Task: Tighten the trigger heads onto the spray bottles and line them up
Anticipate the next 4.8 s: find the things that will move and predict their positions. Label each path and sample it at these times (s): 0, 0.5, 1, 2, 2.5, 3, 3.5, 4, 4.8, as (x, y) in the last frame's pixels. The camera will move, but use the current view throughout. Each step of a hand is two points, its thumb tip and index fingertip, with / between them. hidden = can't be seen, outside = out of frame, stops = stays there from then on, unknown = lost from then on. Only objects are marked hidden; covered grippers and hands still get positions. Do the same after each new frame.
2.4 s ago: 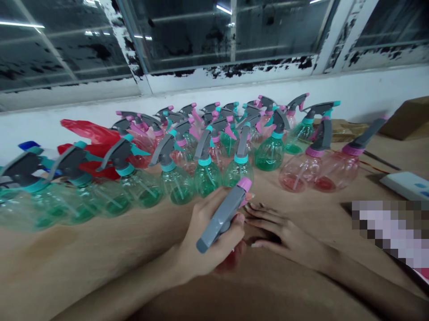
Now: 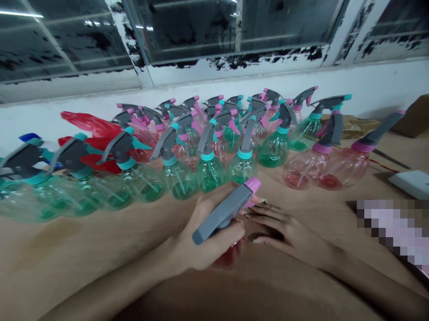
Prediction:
pink spray bottle with grey trigger head: (227, 226) (226, 227) (226, 226) (226, 225) (227, 226) (225, 228) (226, 226) (225, 228) (261, 207)
left hand: (238, 222)/(262, 206) (236, 224)/(252, 219) unknown
right hand: (259, 240)/(246, 217) (259, 241)/(247, 217) (259, 240)/(247, 217) (259, 241)/(247, 218) (259, 241)/(247, 217) (259, 240)/(247, 217) (259, 240)/(247, 216) (260, 240)/(247, 215) (272, 257)/(264, 199)

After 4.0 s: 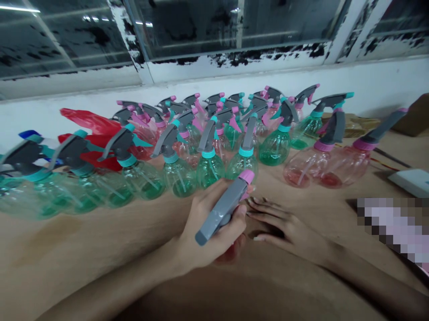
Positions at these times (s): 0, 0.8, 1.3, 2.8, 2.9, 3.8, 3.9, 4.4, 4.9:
pink spray bottle with grey trigger head: (227, 224) (259, 203) (295, 188) (276, 155) stops
pink spray bottle with grey trigger head: (312, 158) (312, 158) (312, 158) (312, 158) (312, 158) (320, 168) (321, 177) (286, 204) (220, 214)
left hand: (244, 210)/(256, 198) (280, 192)/(280, 176) (338, 199)/(313, 154) (271, 207)/(275, 190) (276, 203)/(279, 184) (300, 188)/(298, 173) (311, 191)/(306, 172) (311, 195)/(304, 168) (230, 201)/(242, 193)
right hand: (260, 237)/(248, 213) (273, 254)/(265, 196) (287, 226)/(292, 198) (319, 169)/(313, 160) (331, 166)/(327, 158) (316, 172)/(324, 158) (317, 185)/(327, 170) (269, 234)/(281, 203) (233, 252)/(235, 207)

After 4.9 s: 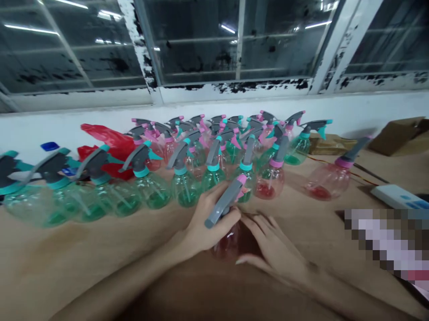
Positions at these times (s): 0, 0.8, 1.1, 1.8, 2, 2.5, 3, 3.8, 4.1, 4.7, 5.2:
pink spray bottle with grey trigger head: (227, 220) (222, 214) stops
left hand: (235, 208)/(245, 202) (230, 205)/(236, 205) (229, 205)/(233, 206) unknown
right hand: (237, 259)/(238, 216) (258, 239)/(250, 217) stops

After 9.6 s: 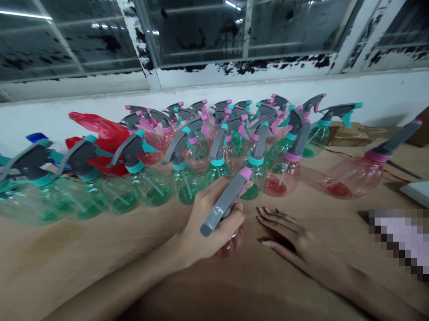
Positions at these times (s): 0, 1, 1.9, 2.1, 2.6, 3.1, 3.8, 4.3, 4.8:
pink spray bottle with grey trigger head: (229, 219) (228, 219) (228, 222) (227, 222) (229, 219) (228, 219) (233, 219) (323, 222) (362, 208)
left hand: (236, 208)/(249, 198) (237, 210)/(249, 198) (238, 209)/(246, 211) (238, 209)/(250, 207) (240, 205)/(254, 196) (240, 204)/(254, 199) (244, 204)/(255, 200) (351, 210)/(343, 187) (409, 226)/(367, 163)
right hand: (269, 243)/(259, 217) (269, 243)/(259, 217) (269, 244)/(259, 218) (269, 244)/(259, 218) (269, 244)/(259, 218) (269, 244)/(260, 218) (268, 248)/(259, 215) (301, 277)/(306, 219) (340, 238)/(347, 208)

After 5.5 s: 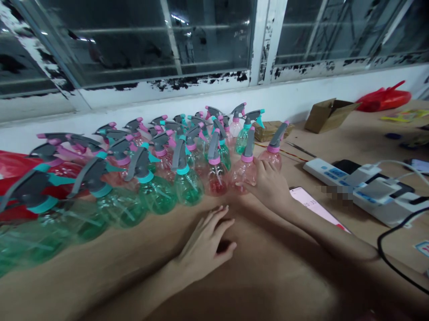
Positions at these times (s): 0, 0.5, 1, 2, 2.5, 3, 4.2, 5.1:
pink spray bottle with grey trigger head: (271, 156) (271, 156) (271, 156) (270, 159) (288, 168) (203, 229) (138, 261) (135, 263)
left hand: (230, 243)/(235, 224) (238, 254)/(239, 223) unknown
right hand: (242, 178)/(250, 160) (246, 176)/(253, 156) (248, 173)/(257, 159) (263, 167)/(277, 148) (275, 181)/(287, 162) (200, 257)/(207, 220) (208, 254)/(198, 221) (211, 252)/(201, 222)

